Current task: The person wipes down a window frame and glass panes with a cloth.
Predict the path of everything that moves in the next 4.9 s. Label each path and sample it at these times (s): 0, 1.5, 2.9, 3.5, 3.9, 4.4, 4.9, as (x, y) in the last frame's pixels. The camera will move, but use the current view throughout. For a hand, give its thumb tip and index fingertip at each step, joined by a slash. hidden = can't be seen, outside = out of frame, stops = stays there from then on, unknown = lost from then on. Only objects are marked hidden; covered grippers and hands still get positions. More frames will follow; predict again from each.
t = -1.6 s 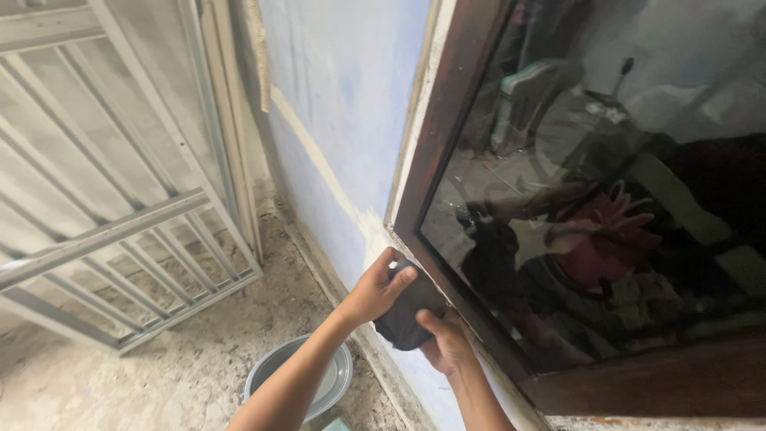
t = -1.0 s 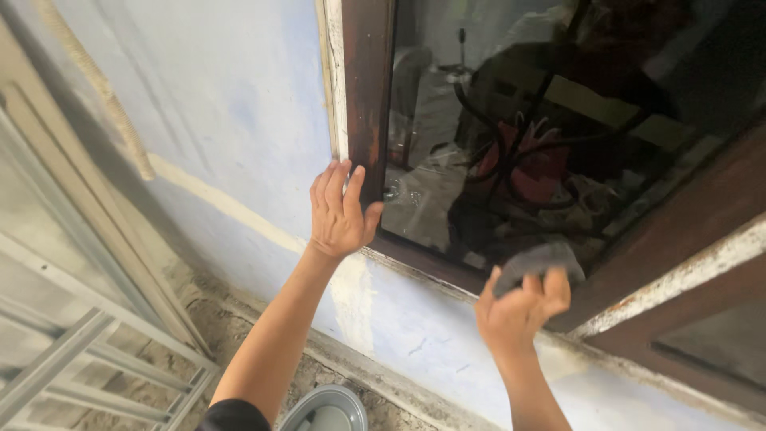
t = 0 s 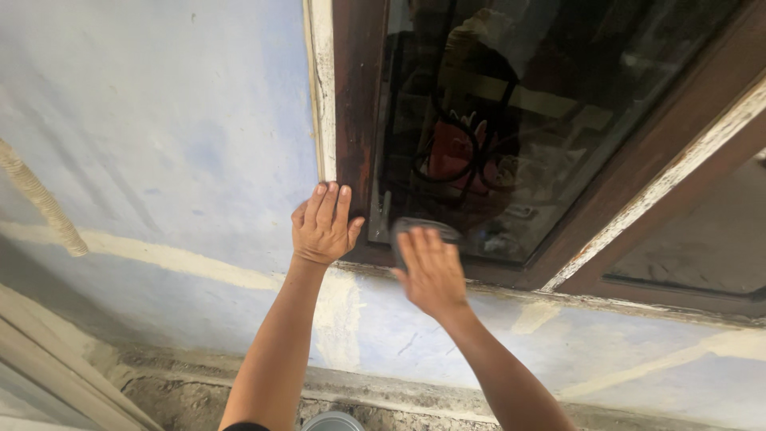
dark gray cloth: (424, 237) (492, 84) (544, 115) (473, 61) (424, 60) outside outside
left hand: (359, 217)/(346, 187) (385, 140)/(358, 85) (388, 100)/(370, 47) (386, 99)/(351, 52) (350, 86)/(345, 45) outside outside
right hand: (394, 264)/(406, 227) (461, 155)/(473, 90) (558, 185)/(529, 132) (495, 139)/(462, 78) (450, 132)/(418, 58) outside outside

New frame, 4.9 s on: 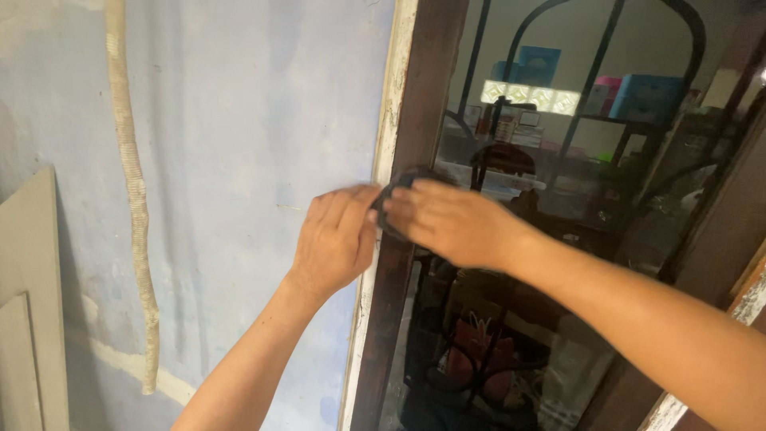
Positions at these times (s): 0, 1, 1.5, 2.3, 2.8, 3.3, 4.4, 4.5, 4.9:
dark gray cloth: (405, 201) (403, 290) (375, 342) (388, 273) (424, 138) (420, 84) (370, 411) (372, 419) (450, 273)
left hand: (377, 219)/(382, 186) (371, 218)/(371, 186) (365, 265)/(355, 233) (353, 279)/(350, 260) (373, 167)/(366, 122) (379, 174)/(366, 132) (368, 264)/(357, 235) (367, 265)/(357, 236) (380, 264)/(368, 229)
right hand: (416, 223)/(389, 206) (413, 324)/(393, 303) (394, 377)/(372, 355) (410, 302)/(389, 283) (447, 162)/(408, 142) (472, 100)/(420, 79) outside/(375, 418) outside/(377, 422) (475, 312)/(452, 281)

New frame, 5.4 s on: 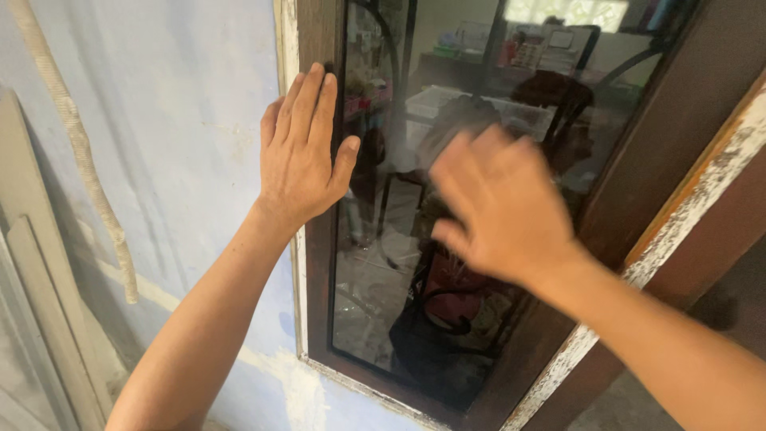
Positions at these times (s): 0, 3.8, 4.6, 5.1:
dark gray cloth: (461, 135) (491, 38) (510, 206) hidden
left hand: (351, 137)/(325, 77) (339, 90)/(327, 42) (380, 120)/(353, 54) (512, 180)/(526, 110)
right hand: (448, 217)/(462, 146) (469, 131)/(463, 67) (522, 270)/(505, 224) (612, 86)/(641, 22)

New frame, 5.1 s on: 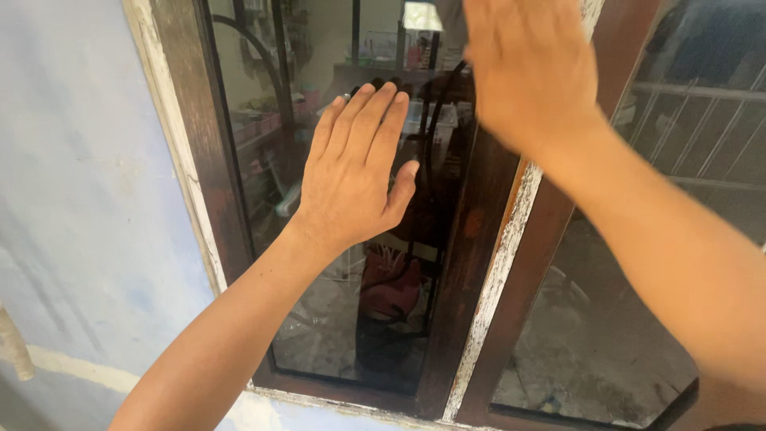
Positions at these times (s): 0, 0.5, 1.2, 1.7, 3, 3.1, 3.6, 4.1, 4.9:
dark gray cloth: hidden hidden (409, 336) (406, 346) (342, 160) (331, 168) (319, 150) (315, 325) (406, 343)
left hand: (407, 164)/(397, 97) (354, 154)/(333, 93) (320, 286)/(308, 252) (272, 310)/(246, 291) (276, 311)/(259, 287) (268, 306)/(252, 281) (250, 283)/(243, 256) (295, 348)/(299, 332) (359, 366)/(355, 348)
right hand: (471, 63)/(475, 3) (515, 26)/(524, 29) (423, 366)/(405, 339) (418, 376)/(401, 347) (333, 214)/(315, 183) (328, 226)/(311, 188) (311, 200)/(291, 166) (339, 350)/(319, 329) (425, 370)/(411, 350)

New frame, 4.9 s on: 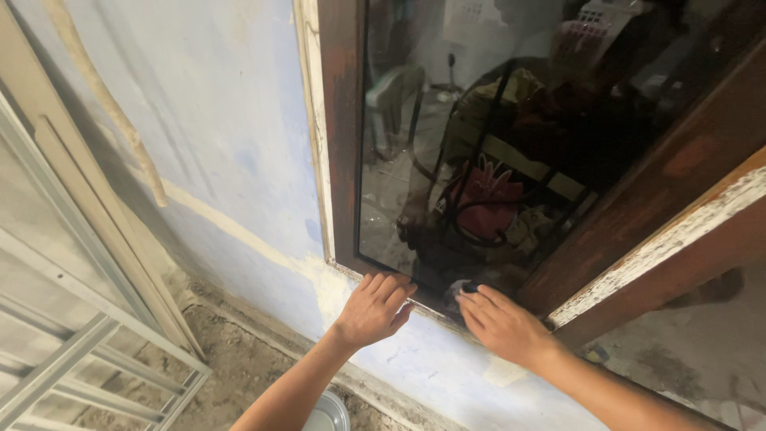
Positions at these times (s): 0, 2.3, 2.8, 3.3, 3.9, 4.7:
dark gray cloth: (462, 295) hidden hidden hidden (344, 156) (351, 225)
left hand: (409, 302)/(410, 285) outside outside outside outside outside
right hand: (475, 327)/(465, 303) outside unknown

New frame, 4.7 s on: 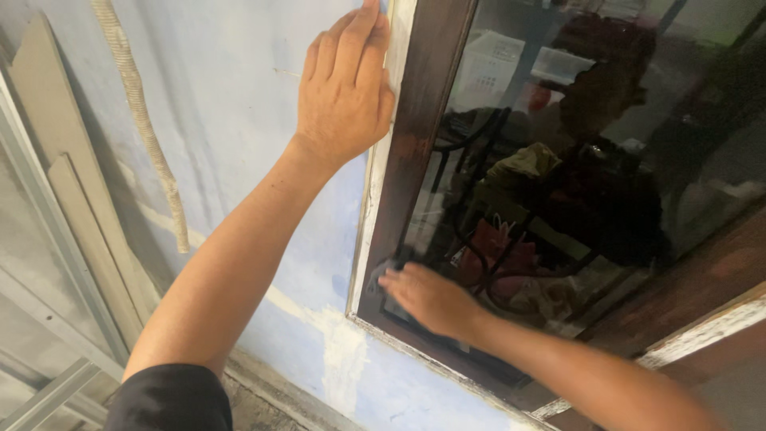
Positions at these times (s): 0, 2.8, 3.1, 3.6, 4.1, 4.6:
dark gray cloth: (389, 275) outside hidden hidden hidden outside
left hand: (372, 71)/(381, 17) outside outside outside outside (385, 11)/outside
right hand: (396, 296)/(379, 278) (548, 38)/outside outside unknown

